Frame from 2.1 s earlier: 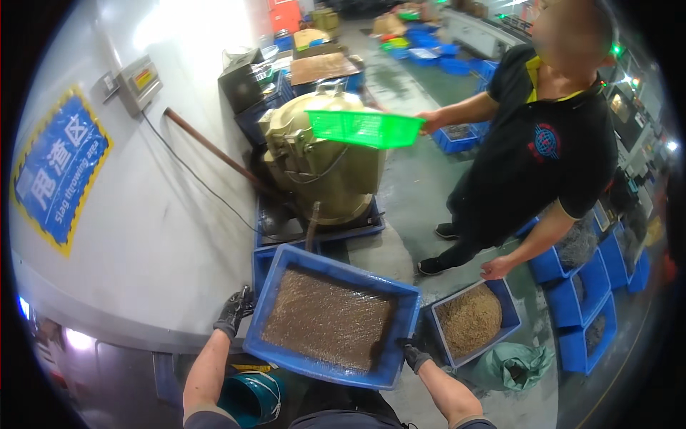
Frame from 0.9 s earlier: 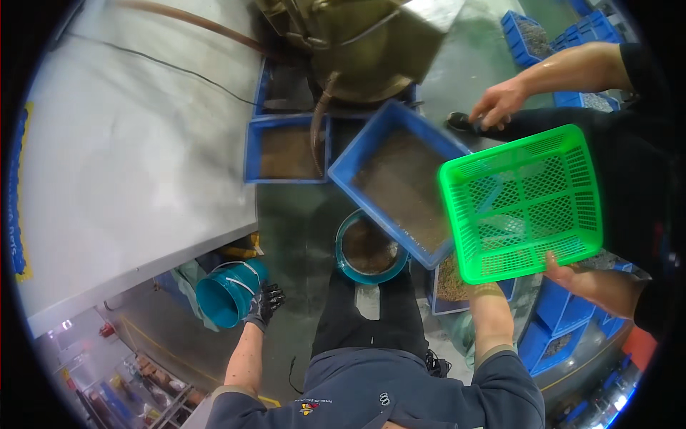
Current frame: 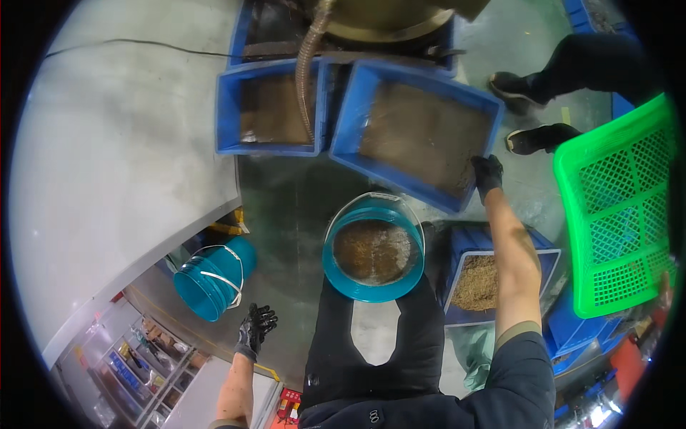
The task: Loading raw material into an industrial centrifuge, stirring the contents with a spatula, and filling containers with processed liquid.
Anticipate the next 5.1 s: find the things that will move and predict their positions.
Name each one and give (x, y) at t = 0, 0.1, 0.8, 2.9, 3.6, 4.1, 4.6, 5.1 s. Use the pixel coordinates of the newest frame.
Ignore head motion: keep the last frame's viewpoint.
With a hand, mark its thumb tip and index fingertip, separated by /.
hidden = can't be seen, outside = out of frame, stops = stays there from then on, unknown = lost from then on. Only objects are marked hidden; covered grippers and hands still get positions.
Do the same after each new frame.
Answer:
blue plastic bin of brown liquid: (418, 135) (426, 124) (403, 108) stops
left hand: (256, 301)/(273, 305) (269, 297)/(285, 301) (255, 281)/(275, 284) (279, 194)/(295, 183) (253, 213)/(283, 215) (265, 224)/(283, 215) (277, 212)/(293, 212) (293, 235)/(296, 203)
right hand: (482, 156)/(485, 157) (486, 144)/(489, 144) (445, 180)/(434, 200) (528, 356)/(520, 351) (538, 321)/(520, 330) (534, 303)/(518, 310) (520, 297)/(519, 282) (536, 329)/(520, 323)

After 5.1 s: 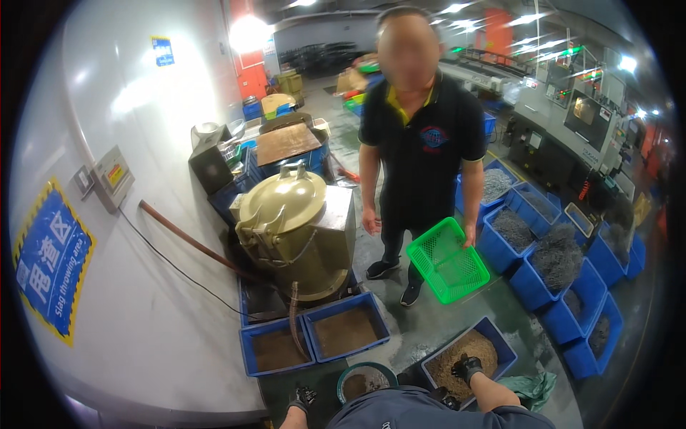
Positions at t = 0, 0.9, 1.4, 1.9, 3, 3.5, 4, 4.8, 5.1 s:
left hand: (316, 402)/(311, 388) (294, 380)/(307, 379) (368, 376)/(369, 384) (412, 398)/(413, 405) (373, 408)/(388, 395) (342, 420)/(350, 416) (342, 401)/(352, 404) (344, 394)/(354, 397) (348, 396)/(357, 400)
right hand: (472, 356)/(453, 361) outside outside outside outside outside outside outside outside

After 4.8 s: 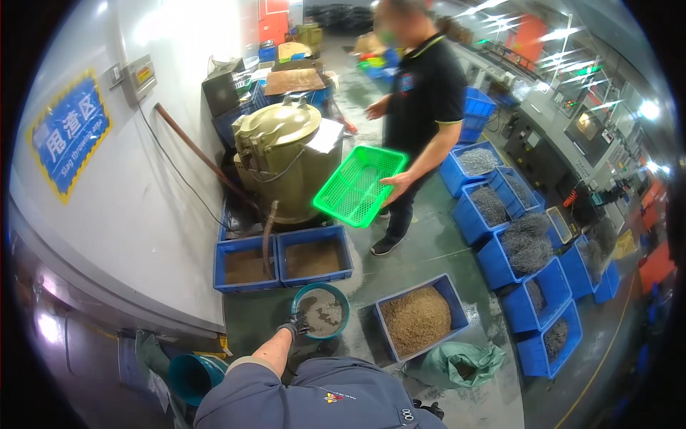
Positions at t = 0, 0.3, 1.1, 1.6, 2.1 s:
left hand: (298, 310)/(307, 317) (301, 310)/(309, 319) (304, 304)/(309, 314) (322, 298)/(327, 307) (337, 297)/(335, 307)
right hand: (429, 410)/(438, 407) (418, 411)/(426, 409) (427, 405)/(417, 406) (407, 426)/(396, 428) outside

